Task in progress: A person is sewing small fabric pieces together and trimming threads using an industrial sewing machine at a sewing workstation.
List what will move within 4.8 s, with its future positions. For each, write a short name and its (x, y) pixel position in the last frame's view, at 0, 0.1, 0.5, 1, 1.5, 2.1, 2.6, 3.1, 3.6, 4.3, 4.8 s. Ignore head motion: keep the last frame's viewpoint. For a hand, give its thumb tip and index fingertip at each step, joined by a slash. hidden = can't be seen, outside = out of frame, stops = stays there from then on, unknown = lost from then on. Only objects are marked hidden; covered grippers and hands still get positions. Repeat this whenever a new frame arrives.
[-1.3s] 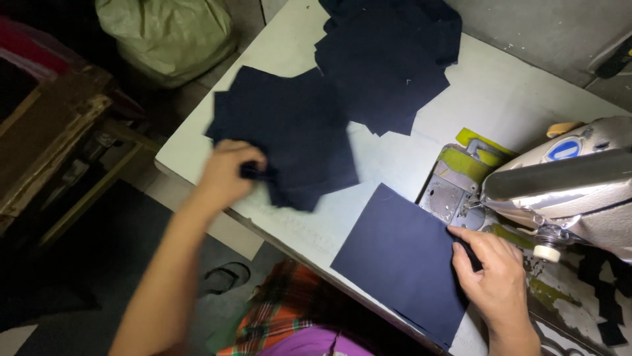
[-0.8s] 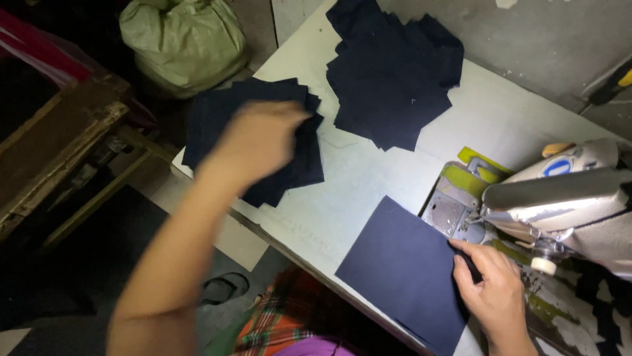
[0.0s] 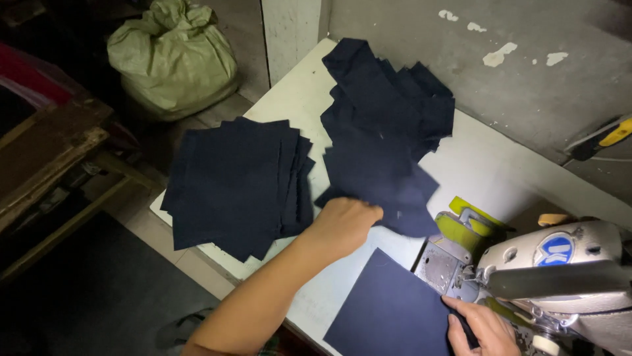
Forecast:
large stack of navy fabric squares: (239, 186) (239, 186) (239, 186) (239, 186) (239, 186) (239, 186) (239, 186) (239, 186) (260, 204) (339, 214) (283, 214)
small bunch of navy fabric pieces: (380, 188) (385, 199) (351, 118) (239, 196) (242, 185) (258, 218) (243, 214) (288, 237) (419, 307) stops
navy fabric square panel: (390, 311) (390, 311) (390, 311) (390, 311) (390, 311) (390, 311) (390, 311) (390, 311) (390, 311) outside outside
left hand: (353, 220)/(365, 226) (349, 228)/(370, 231) (304, 119)/(318, 96) (225, 246)/(263, 216) (267, 229)/(274, 195) (279, 258)/(293, 242) (208, 206)/(226, 204) (272, 206)/(274, 213) (288, 274)/(294, 217) (355, 268)/(392, 235) (316, 281)/(336, 252)
right hand: (454, 319)/(444, 298) (453, 317)/(443, 298) (457, 325)/(448, 306) (456, 330)/(452, 303) (462, 328)/(455, 306) (459, 325)/(453, 304) (458, 326)/(453, 306) (464, 335)/(458, 315) (464, 333)/(460, 313) outside (392, 350)/(352, 335)

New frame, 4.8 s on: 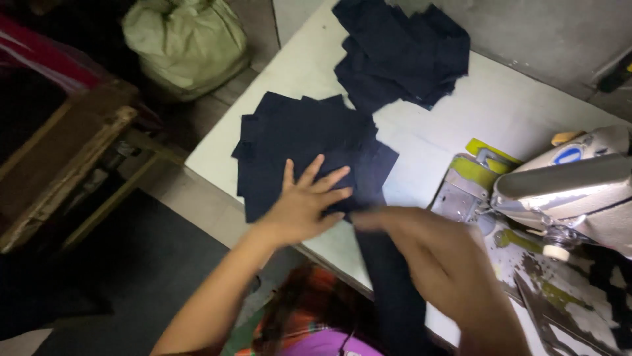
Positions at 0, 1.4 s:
large stack of navy fabric squares: (301, 158) (282, 152)
left hand: (334, 214)/(352, 186) (421, 81)/(444, 72)
right hand: (398, 228)/(364, 222) (386, 213)/(371, 205)

